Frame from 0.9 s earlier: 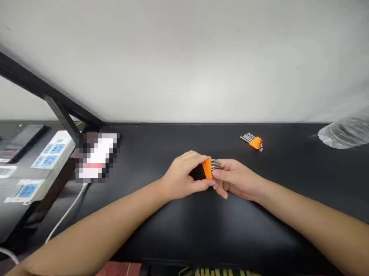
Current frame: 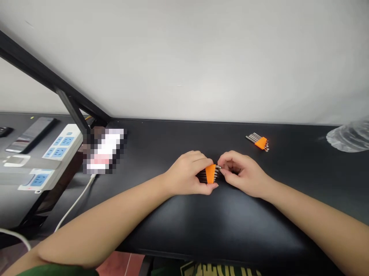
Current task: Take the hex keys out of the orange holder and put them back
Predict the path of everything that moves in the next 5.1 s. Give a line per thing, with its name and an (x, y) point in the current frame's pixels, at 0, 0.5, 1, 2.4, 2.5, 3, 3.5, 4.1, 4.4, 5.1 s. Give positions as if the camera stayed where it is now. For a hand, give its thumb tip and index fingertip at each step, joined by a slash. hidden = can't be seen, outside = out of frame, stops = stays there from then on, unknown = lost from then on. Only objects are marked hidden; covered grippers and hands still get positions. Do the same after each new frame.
orange hex key holder: (210, 174) (204, 161) (211, 172) (201, 157) (201, 156) (207, 161) (203, 163) (203, 161) (203, 161) (208, 162)
largest silver hex key: (217, 166) (220, 150) (224, 153) stops
large silver hex key: hidden hidden (217, 169) (224, 152) stops
medium-large silver hex key: hidden hidden hidden hidden hidden (214, 162) (219, 157) (223, 159) (226, 156) (224, 159)
left hand: (218, 186)/(214, 168) (210, 169)/(204, 158) (218, 183)/(211, 170) (206, 164)/(198, 159) (206, 164)/(198, 159) (214, 170)/(206, 158) (207, 169)/(200, 161) (208, 168)/(201, 161) (208, 167)/(201, 161) (218, 173)/(208, 160)
right hand: (221, 170)/(219, 170) (233, 151)/(229, 151) (217, 171)/(218, 171) (234, 149)/(229, 146) (234, 150)/(229, 147) (221, 164)/(214, 163) (228, 156)/(228, 157) (229, 156)/(225, 148) (234, 151)/(226, 149) (220, 162)/(216, 162)

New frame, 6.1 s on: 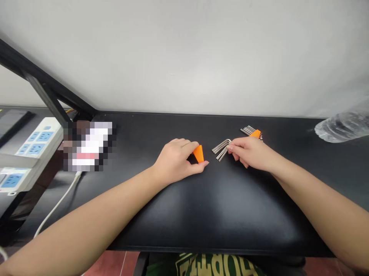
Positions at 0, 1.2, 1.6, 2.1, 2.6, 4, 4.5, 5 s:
orange hex key holder: (199, 154) (200, 153) (200, 153) (201, 153) (200, 152) (201, 152) (207, 160) (201, 152)
largest silver hex key: (220, 144) (220, 144) (220, 144) (230, 151) (227, 153) (211, 148) (220, 152) (213, 144)
large silver hex key: (221, 146) (221, 146) (221, 146) (221, 146) (221, 146) (218, 151) (216, 156) (210, 147)
medium-small silver hex key: (223, 153) (217, 159) stops
small silver hex key: (223, 155) (218, 162) stops
thinnest silver hex key: (223, 156) (218, 164) stops
left hand: (205, 161)/(197, 153) (207, 161)/(199, 153) (207, 161)/(199, 154) (207, 162)/(199, 155) (206, 161)/(199, 157) (206, 161)/(201, 154) (213, 170)/(209, 155) (206, 161)/(206, 141)
right hand: (228, 147)/(236, 157) (228, 149)/(224, 149) (233, 147)/(230, 147) (236, 150)/(235, 148) (232, 148)/(224, 151) (228, 151)/(232, 155) (225, 160)/(219, 164) (228, 152)/(228, 154)

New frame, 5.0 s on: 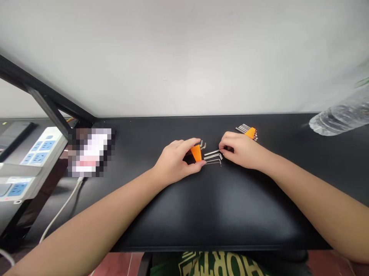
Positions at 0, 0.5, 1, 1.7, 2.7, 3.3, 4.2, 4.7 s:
medium-large silver hex key: (212, 153) (213, 150) (209, 150) (209, 153) (205, 152) (203, 150) (203, 150) hidden
left hand: (202, 161)/(200, 142) (201, 157)/(198, 140) (202, 159)/(199, 144) (207, 166)/(205, 148) (205, 164)/(204, 146) (205, 162)/(202, 145) (204, 163)/(202, 145) (207, 166)/(203, 148)
right hand: (224, 151)/(224, 153) (222, 152)/(225, 152) (223, 151)/(217, 157) (219, 153)/(213, 157) (227, 151)/(227, 154) (220, 154)/(218, 160) stops

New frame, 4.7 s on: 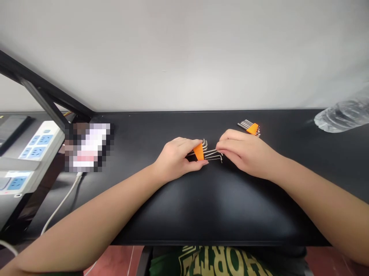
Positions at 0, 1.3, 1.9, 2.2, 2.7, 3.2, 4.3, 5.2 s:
medium-small silver hex key: (213, 154) (219, 148) (211, 153) (210, 153) (208, 155) (206, 154) hidden hidden
right hand: (224, 149)/(219, 155) (227, 154)/(228, 156) (222, 154)/(221, 160) (223, 154)/(221, 159) (215, 159)/(211, 163) (226, 155)/(226, 158) (221, 159)/(221, 163) (218, 154)/(217, 158)

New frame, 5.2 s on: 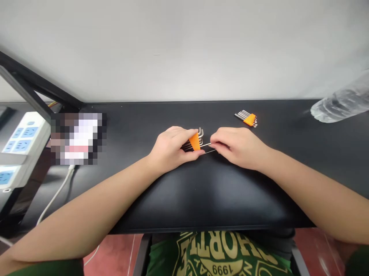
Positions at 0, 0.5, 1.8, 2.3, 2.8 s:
left hand: (204, 152)/(199, 133) (202, 151)/(199, 131) (204, 154)/(203, 131) (205, 154)/(203, 134) (204, 154)/(207, 134)
right hand: (213, 144)/(213, 148) (218, 152)/(218, 153) (220, 153)/(222, 158) (220, 151)/(219, 157) (210, 149)/(205, 153)

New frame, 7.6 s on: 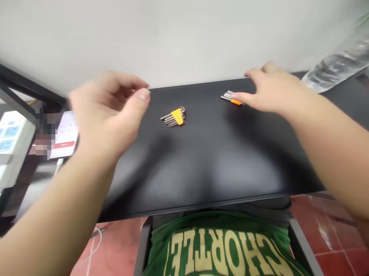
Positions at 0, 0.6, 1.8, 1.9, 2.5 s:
orange hex key holder: (178, 117) (179, 117) (170, 103) stops
hex key set in darker orange holder: (236, 100) (206, 115) (184, 125) (184, 124) (183, 121)
left hand: (154, 94)/(150, 89) (185, 127)/(181, 105) (187, 130)/(185, 119) (187, 130)/(184, 118) (181, 126)/(185, 108)
right hand: (234, 97)/(248, 79) (207, 122)/(201, 111) (201, 127)/(200, 127) (203, 126)/(202, 126) (201, 121)/(196, 119)

